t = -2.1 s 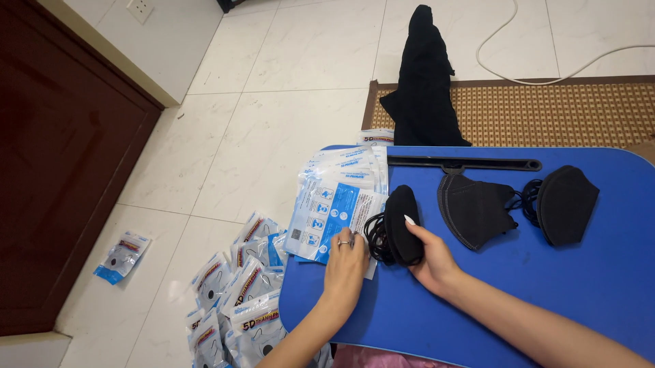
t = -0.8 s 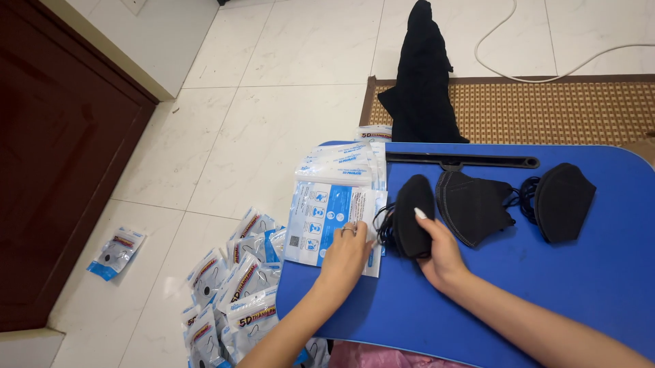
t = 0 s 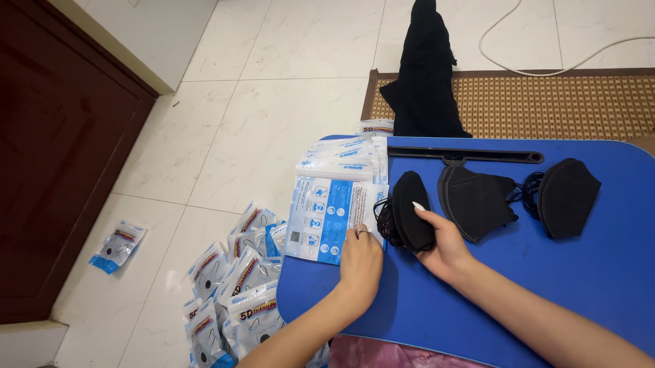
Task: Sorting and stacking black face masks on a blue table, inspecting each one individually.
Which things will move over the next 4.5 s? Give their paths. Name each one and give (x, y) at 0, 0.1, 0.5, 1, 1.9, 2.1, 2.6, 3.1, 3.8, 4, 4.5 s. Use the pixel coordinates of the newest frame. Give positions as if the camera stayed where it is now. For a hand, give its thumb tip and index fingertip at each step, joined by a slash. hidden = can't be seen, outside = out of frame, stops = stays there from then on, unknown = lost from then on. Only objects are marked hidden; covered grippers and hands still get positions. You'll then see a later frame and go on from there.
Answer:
stack of black face masks: (410, 212) (408, 213) (386, 227) (389, 244) (392, 205) (379, 225) (383, 231) (386, 236) (371, 236) (370, 240) hidden
blue and white plastic mask pouch: (333, 220) (332, 219) (323, 221) (318, 220) (324, 223) (324, 226) (323, 220) (321, 230) (326, 230) (322, 225) (364, 220)
left hand: (367, 244)/(368, 241) (364, 241)/(368, 241) (349, 234)/(353, 228) (355, 222)/(354, 228) (364, 231)/(362, 233) (359, 233)/(360, 231) (350, 218)/(351, 224) (372, 231)/(369, 239) (381, 252)/(339, 209) (372, 269)/(344, 219) (368, 240)/(385, 218)
right hand: (415, 208)/(403, 205) (412, 209)/(399, 205) (384, 225)/(380, 222) (381, 238)/(379, 236) (399, 206)/(386, 201) (380, 225)/(373, 205) (383, 233)/(376, 222) (377, 234)/(361, 211) (364, 219)/(348, 212) (364, 225)/(350, 212) (374, 217)/(356, 210)

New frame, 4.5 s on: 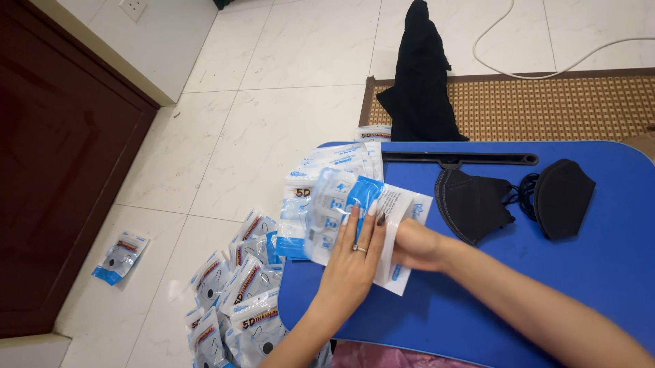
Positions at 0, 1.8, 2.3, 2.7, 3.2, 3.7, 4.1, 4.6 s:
stack of black face masks: (472, 204) (467, 208) (442, 235) (424, 196) (425, 200) (418, 196) (414, 192) (430, 202)
stack of black face masks: (561, 198) (561, 198) (561, 198) (559, 193) (572, 195) (524, 181) (440, 186) hidden
right hand: (373, 222)/(356, 215) (464, 202)/(484, 174) (444, 224)/(435, 209) (531, 216)/(574, 186) (596, 193)/(584, 179) (546, 178)/(534, 160) (421, 224)/(412, 192) outside/(642, 151)

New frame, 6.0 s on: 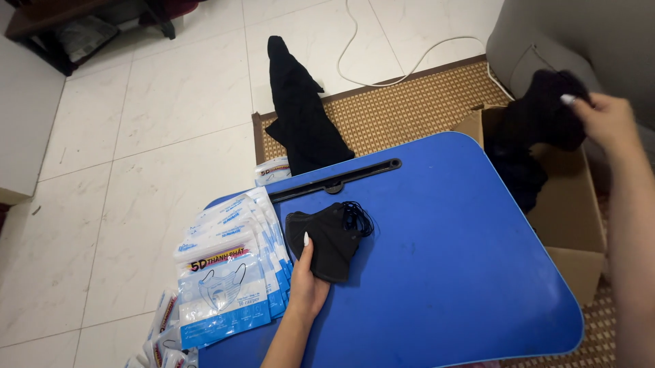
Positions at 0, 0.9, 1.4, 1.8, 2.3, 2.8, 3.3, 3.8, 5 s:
stack of black face masks: (325, 239) (328, 250) (316, 245) (315, 231) (325, 250) (332, 237) (310, 226) (319, 231) (320, 230)
bunch of black face masks: (550, 110) (392, 185) (362, 162) hidden hidden hidden hidden hidden hidden
left hand: (308, 240)/(321, 228) (310, 247)/(326, 236) (294, 244)/(307, 230) (309, 235)/(319, 225) (341, 252)/(339, 243) (344, 245)/(332, 219) (320, 238)/(312, 224) (329, 239)/(313, 218) (338, 243)/(317, 222)
right hand: (567, 100)/(573, 114) (408, 163)/(407, 162) (370, 183)/(375, 175) (321, 272)/(315, 256) (318, 267)/(309, 234) (313, 243)/(313, 215) (317, 242)/(315, 204) (310, 270)/(321, 199) (312, 257)/(313, 209)

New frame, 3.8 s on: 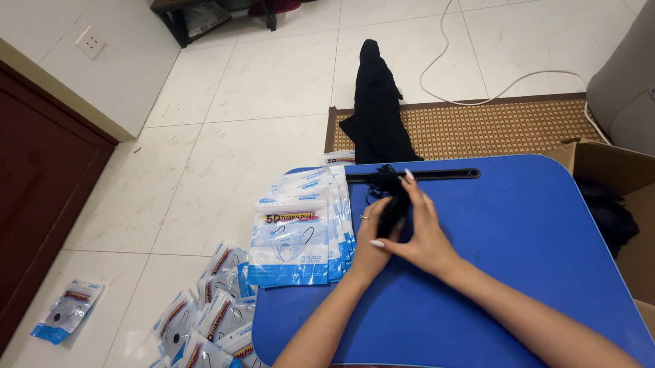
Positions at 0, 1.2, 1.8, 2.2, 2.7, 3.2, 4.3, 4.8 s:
stack of black face masks: (392, 210) (391, 210) (391, 215) (396, 223) (385, 217) (380, 203) (386, 209) (385, 207)
left hand: (398, 221)/(388, 197) (403, 228)/(388, 204) (399, 225)/(395, 208) (389, 217)/(392, 208) (390, 221)/(389, 209) (389, 212)/(384, 200) (378, 216)/(384, 203) (374, 217)/(384, 207)
right hand: (376, 242)/(403, 180) (379, 232)/(391, 188) (409, 193)/(403, 172) (417, 190)/(416, 190) (389, 212)/(385, 183) (408, 205)/(406, 174) (385, 246)/(383, 208) (394, 235)/(384, 215)

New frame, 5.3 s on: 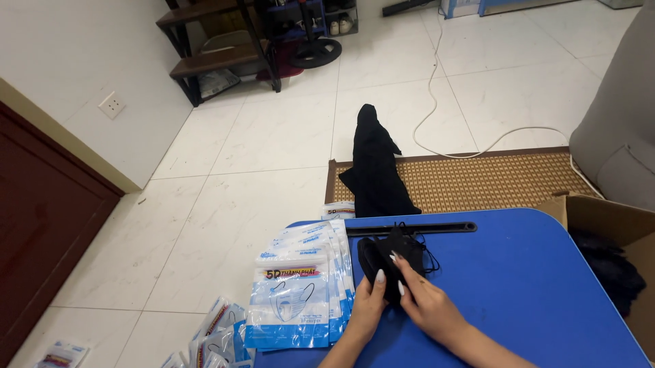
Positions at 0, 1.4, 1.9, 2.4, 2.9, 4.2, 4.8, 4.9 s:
right hand: (401, 290)/(397, 261) (411, 285)/(390, 270) (397, 286)/(391, 263) (393, 289)/(390, 265) (400, 287)/(395, 259) (403, 283)/(395, 261) (414, 277)/(406, 255) (418, 275)/(410, 254)

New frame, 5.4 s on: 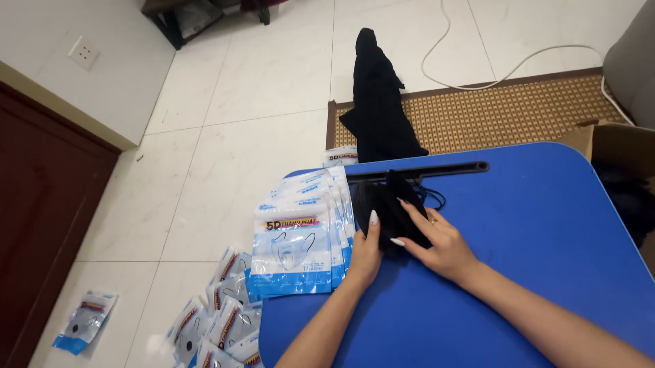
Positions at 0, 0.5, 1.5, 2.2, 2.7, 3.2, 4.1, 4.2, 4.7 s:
right hand: (400, 235)/(402, 200) (411, 228)/(400, 205) (410, 228)/(394, 211) (417, 225)/(402, 205) (412, 229)/(399, 206) (413, 231)/(401, 212) (422, 230)/(414, 205) (423, 229)/(413, 205) (399, 237)/(401, 204)

